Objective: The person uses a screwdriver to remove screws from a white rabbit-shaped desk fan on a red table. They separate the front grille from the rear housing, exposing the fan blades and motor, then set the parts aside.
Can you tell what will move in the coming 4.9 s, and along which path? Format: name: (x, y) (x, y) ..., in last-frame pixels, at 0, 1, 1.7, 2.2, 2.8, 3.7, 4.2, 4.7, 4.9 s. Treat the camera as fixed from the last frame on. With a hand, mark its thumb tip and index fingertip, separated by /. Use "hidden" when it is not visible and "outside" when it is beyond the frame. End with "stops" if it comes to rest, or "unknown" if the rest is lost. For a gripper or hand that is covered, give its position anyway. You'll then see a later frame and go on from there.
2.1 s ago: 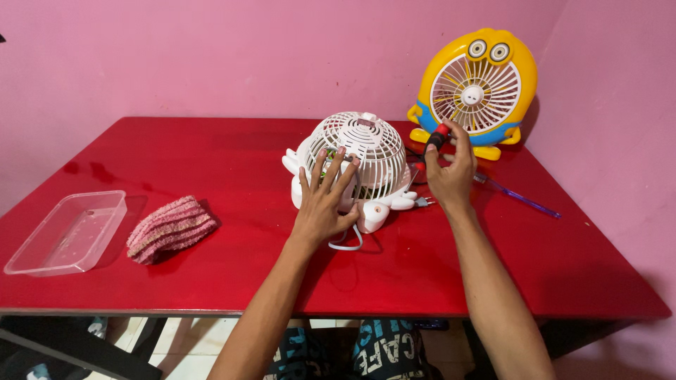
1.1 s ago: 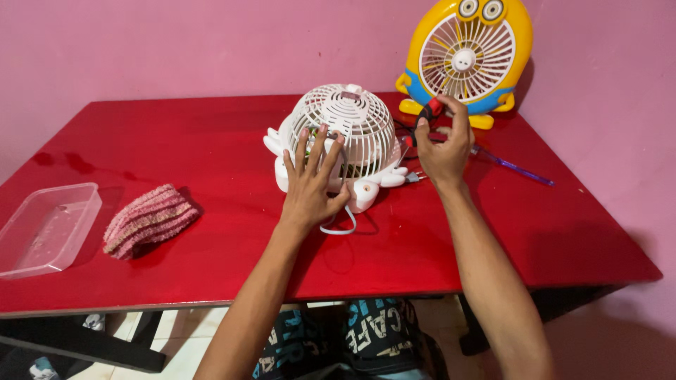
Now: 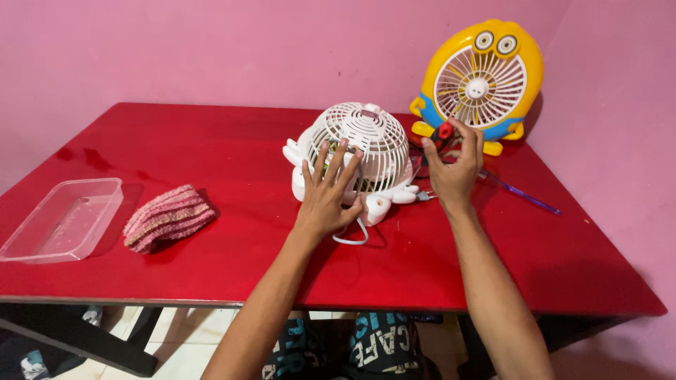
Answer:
red and black screwdriver: (435, 147) (436, 147) (420, 162) (419, 162) (415, 164) (397, 169) stops
right hand: (427, 140)/(452, 119) (440, 144)/(454, 115) (431, 150)/(451, 126) (428, 150)/(447, 127) (424, 152)/(444, 130) (399, 162)/(416, 135) (395, 166)/(417, 133) (397, 163)/(418, 130) (406, 166)/(417, 128)

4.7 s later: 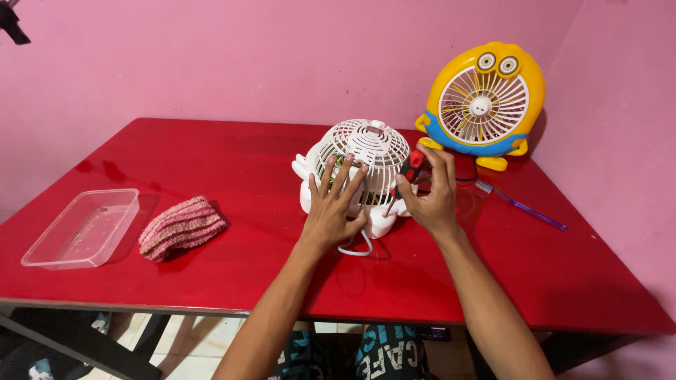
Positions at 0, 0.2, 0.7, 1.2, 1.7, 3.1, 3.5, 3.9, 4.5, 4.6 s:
right hand: (401, 176)/(421, 146) (409, 180)/(420, 144) (408, 179)/(433, 147) (415, 179)/(421, 153) (413, 176)/(421, 149) (405, 175)/(426, 157) (399, 178)/(426, 158) (405, 178)/(428, 154) (400, 177)/(424, 157) (411, 177)/(423, 151)

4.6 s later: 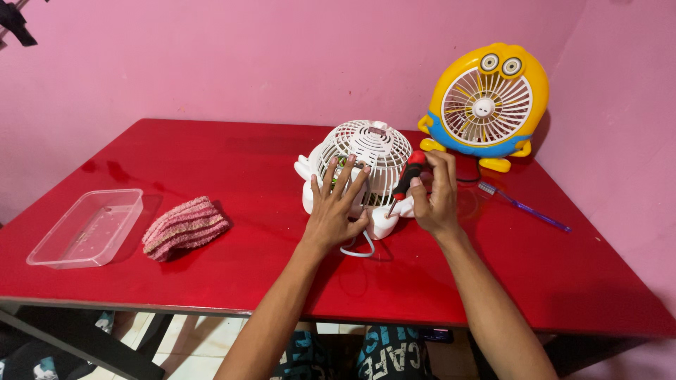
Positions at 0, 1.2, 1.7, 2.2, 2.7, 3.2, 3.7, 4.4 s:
left hand: (365, 217)/(367, 169) (365, 217)/(368, 169) (365, 217)/(368, 170) (365, 217)/(368, 169) (366, 216)/(367, 168) (369, 215)/(367, 166) (381, 212)/(369, 163) (228, 193)/(164, 144)

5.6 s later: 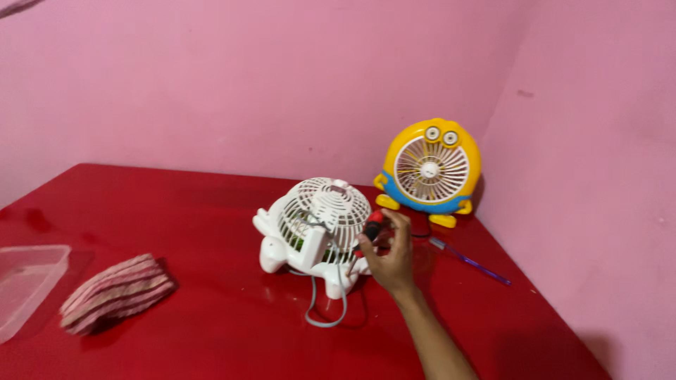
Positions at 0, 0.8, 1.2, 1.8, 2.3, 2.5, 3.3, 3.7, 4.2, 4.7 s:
red and black screwdriver: (365, 239) (360, 237) (361, 238) (361, 238) (398, 221) (393, 219) (388, 213) (385, 216) stops
left hand: (113, 243)/(49, 197) (145, 235)/(82, 192) (299, 234)/(274, 188) (334, 271)/(336, 234) (331, 270)/(329, 232) stops
right hand: (360, 236)/(383, 209) (359, 234)/(375, 205) (362, 235)/(377, 209) (364, 237)/(379, 210) (399, 216)/(423, 198) (392, 216)/(416, 197) (388, 214)/(406, 191) (386, 215)/(399, 193) (385, 216)/(396, 191) (378, 222)/(396, 197)

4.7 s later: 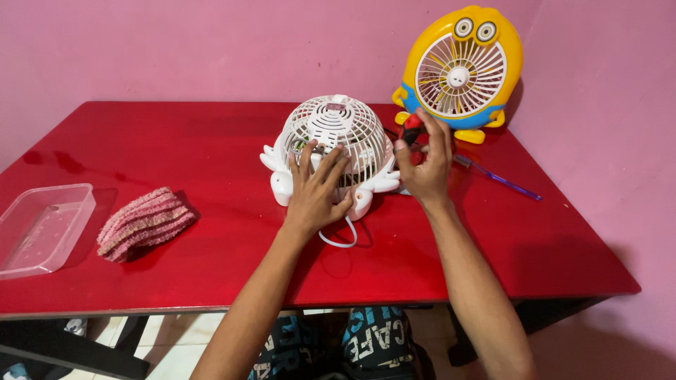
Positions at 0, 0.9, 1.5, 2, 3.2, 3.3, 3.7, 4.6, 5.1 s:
red and black screwdriver: (405, 138) (395, 155) (386, 153) (388, 154) stops
right hand: (400, 141)/(423, 109) (400, 148)/(425, 119) (395, 149)/(410, 115) (376, 154)/(409, 120) (380, 152)/(407, 121) (381, 151)/(407, 121) stops

